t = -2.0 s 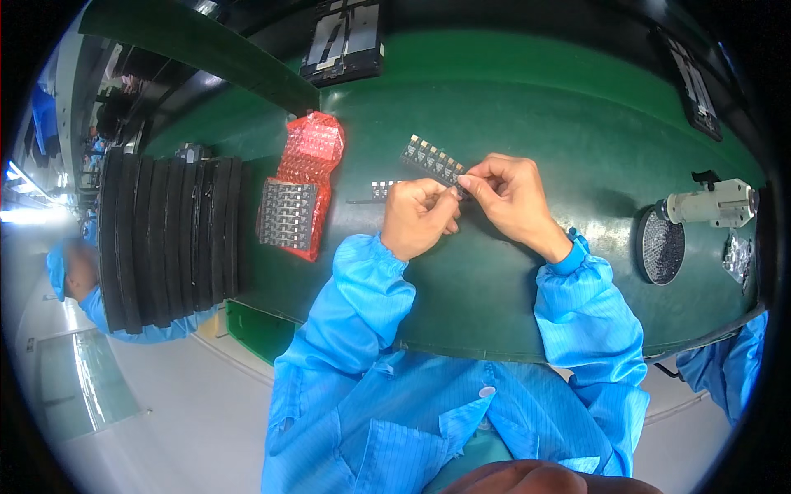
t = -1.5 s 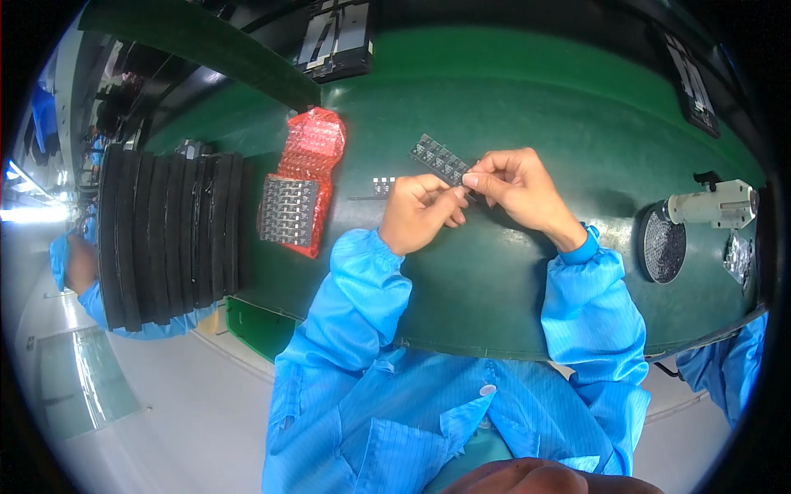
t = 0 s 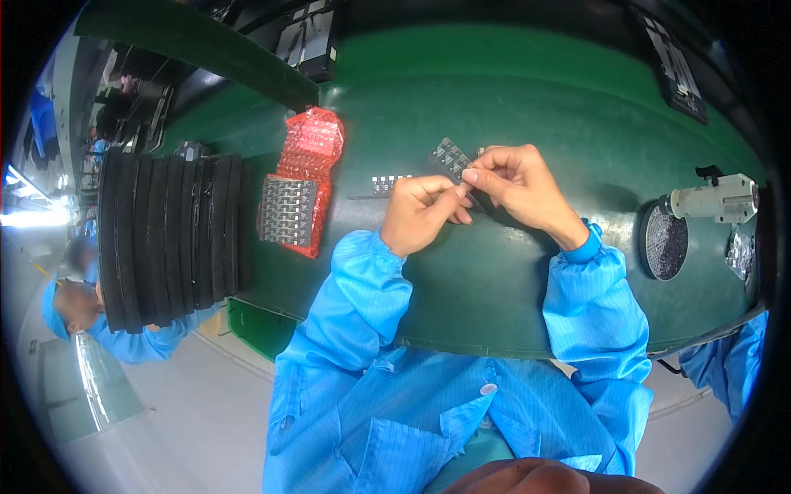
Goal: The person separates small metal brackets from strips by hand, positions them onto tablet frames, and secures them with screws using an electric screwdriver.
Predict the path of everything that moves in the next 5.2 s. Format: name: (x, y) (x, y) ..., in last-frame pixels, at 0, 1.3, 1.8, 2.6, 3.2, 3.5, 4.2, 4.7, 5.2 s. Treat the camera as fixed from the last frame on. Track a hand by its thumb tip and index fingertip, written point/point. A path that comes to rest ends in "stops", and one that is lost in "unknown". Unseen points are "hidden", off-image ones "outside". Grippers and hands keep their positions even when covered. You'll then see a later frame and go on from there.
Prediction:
metal bracket strip: (457, 168) (446, 172) (464, 194) (456, 197) (461, 196) (426, 186) (252, 311) hidden hidden
metal bracket strip: (387, 186) (387, 186) (387, 186) (387, 186) (387, 186) (387, 186) (380, 195) (360, 218) (343, 204)
left hand: (459, 186)/(465, 200) (448, 180)/(453, 188) (454, 190)/(458, 202) (449, 189)/(452, 199) (452, 197)/(454, 205) (383, 161)/(394, 166) (222, 308)/(231, 303) (228, 324)/(222, 327) (384, 179)/(399, 188)
right hand: (469, 170)/(472, 178) (474, 177)/(486, 178) (469, 181)/(475, 188) (468, 182)/(487, 189) (464, 183)/(472, 188) (476, 164)/(501, 178) (410, 191)/(413, 171) (423, 186)/(426, 183) (408, 179)/(410, 176)

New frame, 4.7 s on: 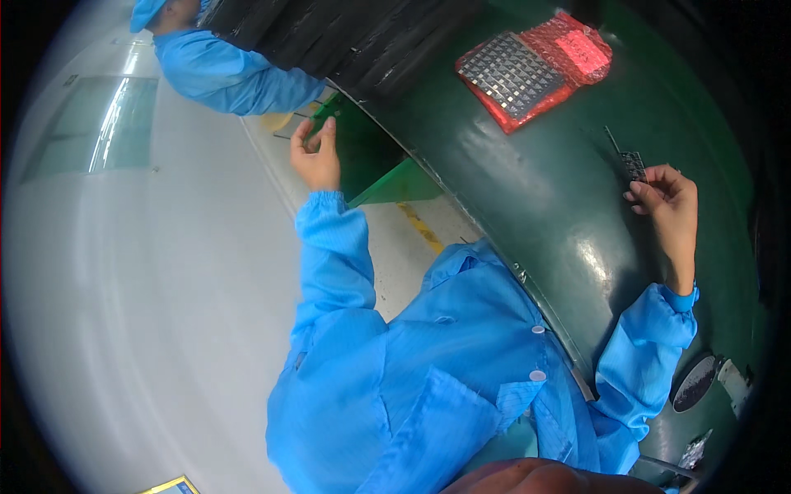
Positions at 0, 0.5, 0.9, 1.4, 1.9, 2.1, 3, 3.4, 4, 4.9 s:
metal bracket strip: (632, 164) (658, 151) (673, 154) (652, 147) (660, 161) (653, 156) (658, 160) (657, 165) (655, 170) (658, 183)
left hand: (330, 122)/(317, 122) (641, 152)/(634, 166) (642, 174)/(639, 184) (623, 171)/(620, 183) (629, 177)/(624, 189) stops
right hand: (637, 180)/(640, 181) (649, 169)/(645, 167) (657, 168)/(650, 171) (643, 173)/(644, 179) stops

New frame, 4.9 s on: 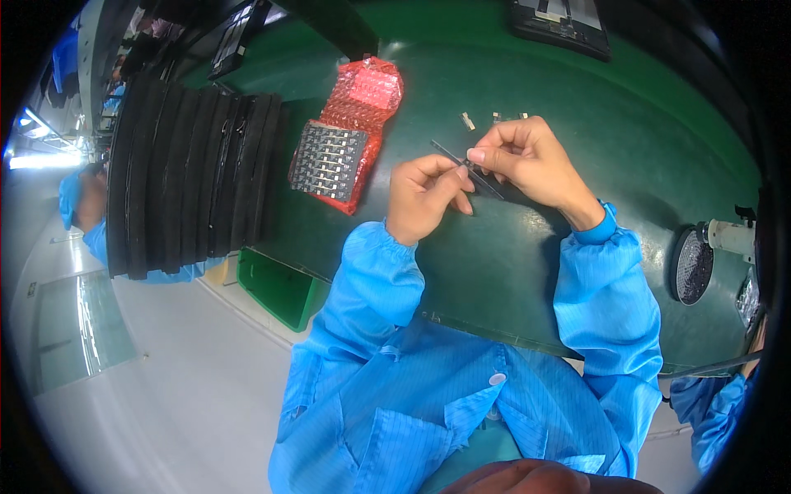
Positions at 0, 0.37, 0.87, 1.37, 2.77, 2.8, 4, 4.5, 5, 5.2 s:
electric screwdriver: (733, 238) (733, 238) (736, 244) (737, 248) (729, 254) (730, 254) hidden hidden (759, 290) (745, 272)
black tablet frame: (560, 20) (560, 20) (560, 20) (560, 20) (560, 20) (560, 20) (634, 210) (645, 210) (636, 209) (646, 206)
left hand: (466, 170)/(467, 184) (446, 171)/(449, 178) (254, 286)/(264, 284) (245, 253)/(238, 246) (490, 111)/(515, 68) (471, 73)/(496, 34) (551, 296)/(581, 271) (563, 290)/(588, 268) (573, 307)/(594, 276) (536, 219)/(540, 199)
right hand: (471, 153)/(478, 162) (465, 155)/(474, 161) (671, 147)/(666, 149) (737, 240)/(740, 235) (656, 235)/(672, 199) (656, 235)/(672, 199) (730, 231)/(739, 223) (724, 224)/(732, 217) (732, 246)/(743, 231) (731, 251)/(737, 229)

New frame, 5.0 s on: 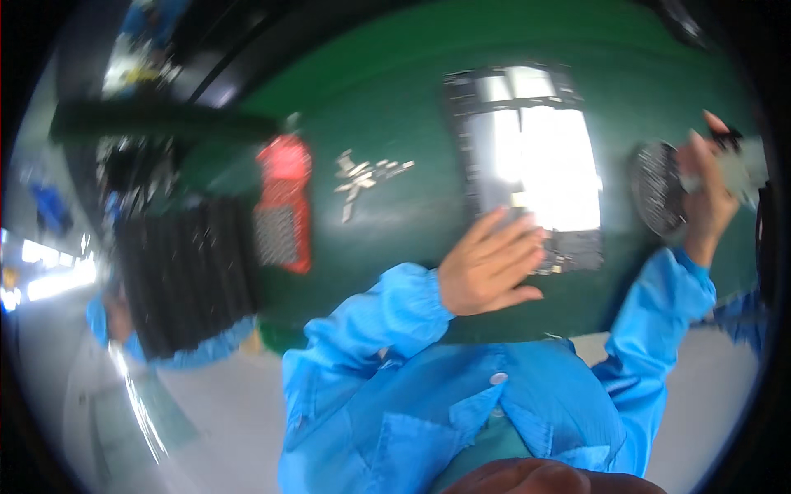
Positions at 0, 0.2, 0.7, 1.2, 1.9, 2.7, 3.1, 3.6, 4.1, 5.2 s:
electric screwdriver: (739, 167) (714, 155) (708, 165) (679, 170) (680, 170) (712, 181) (603, 100) (604, 111) (665, 140) (714, 134)
small metal bracket: hidden hidden hidden (446, 226) (470, 220) hidden hidden hidden hidden hidden
left hand: (524, 288)/(527, 251) (441, 225)/(432, 206) (388, 164)/(387, 155) (436, 230)/(438, 216) (458, 224)/(467, 211) (514, 254)/(506, 197) (535, 247)/(525, 187) (536, 247)/(525, 189) (451, 193)/(445, 160) (436, 172)/(439, 167)
right hand: (687, 132)/(694, 107) (690, 138)/(687, 108) (680, 142)/(682, 109) (676, 139)/(689, 116) (680, 160)/(663, 131) (632, 165)/(636, 102) (498, 127)/(512, 85) (498, 136)/(509, 98) (565, 127)/(580, 74) (659, 119)/(669, 110)

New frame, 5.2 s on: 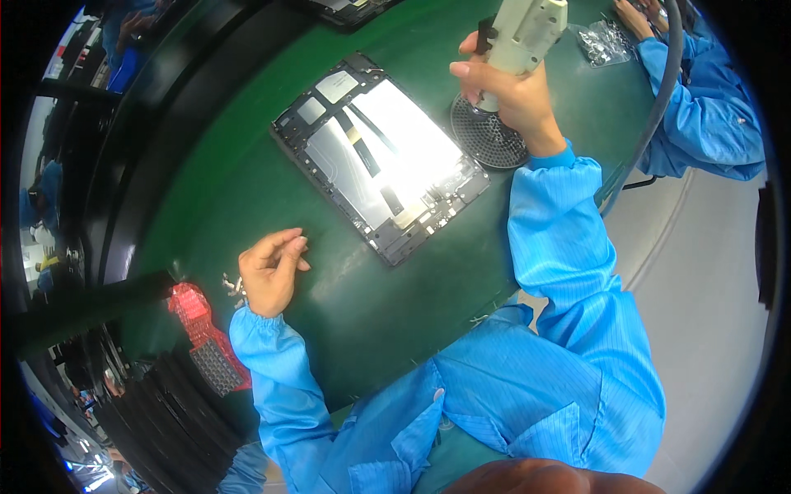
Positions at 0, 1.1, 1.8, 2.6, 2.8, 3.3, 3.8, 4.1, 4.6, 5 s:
electric screwdriver: (524, 35) (371, 127) (365, 138) (509, 82) (524, 73) (517, 84) (473, 98) (434, 123) (423, 127) (502, 64)
black tablet frame: (379, 158) (379, 158) (379, 158) (379, 158) (367, 153) (244, 199) (150, 172) stops
black tablet frame: (352, 7) (352, 7) (352, 7) (352, 7) (352, 7) (352, 7) (352, 7) (352, 7) (262, 43) (298, 103)
left hand: (302, 243)/(302, 237) (302, 220)/(295, 204) (300, 216)/(294, 197) (300, 221)/(301, 202) (445, 234)/(435, 200) (323, 228)/(289, 205) (304, 173)/(277, 147) (310, 108)/(279, 87) (260, 84)/(245, 53) (321, 172)/(306, 128)
right hand: (458, 66)/(466, 50) (315, 212)/(299, 164) (319, 216)/(303, 171) (404, 119)/(400, 65) (424, 97)/(423, 49) (417, 121)/(418, 74) (391, 154)/(393, 108) (375, 177)/(372, 128) (375, 172)/(371, 133) (422, 102)/(429, 64)

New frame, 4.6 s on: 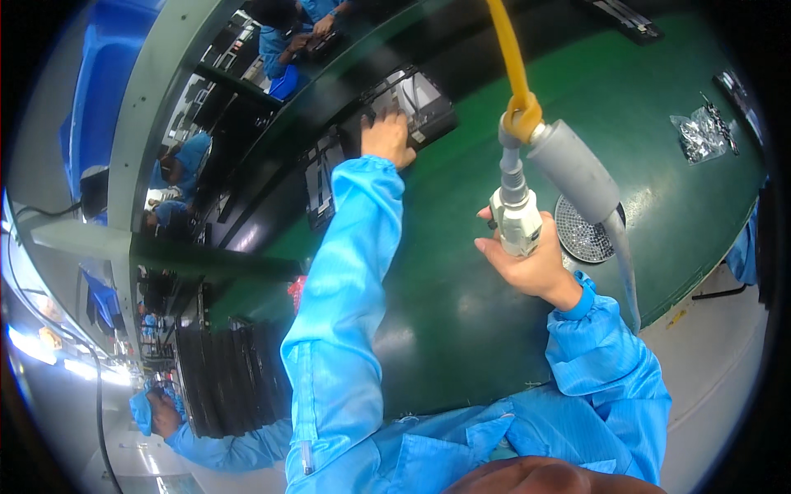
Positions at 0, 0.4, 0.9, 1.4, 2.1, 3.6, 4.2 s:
electric screwdriver: (515, 219) (575, 175) (585, 145) (593, 147) (567, 145) (575, 168) (579, 161)
black tablet frame: (409, 111) (432, 178) (467, 270) (464, 272) (469, 267) (466, 261) (466, 261)
left hand: (406, 143)/(395, 113) (443, 232)/(437, 196) (485, 358)/(479, 327) (476, 270)/(447, 219) (492, 357)/(493, 323) (439, 312)/(437, 305) (445, 319)/(436, 308)
right hand: (475, 245)/(477, 217) (514, 201)/(523, 171) (534, 170)/(542, 145) (529, 175)/(535, 142) (513, 175)/(517, 151) (573, 184)/(558, 144) (534, 174)/(533, 142)

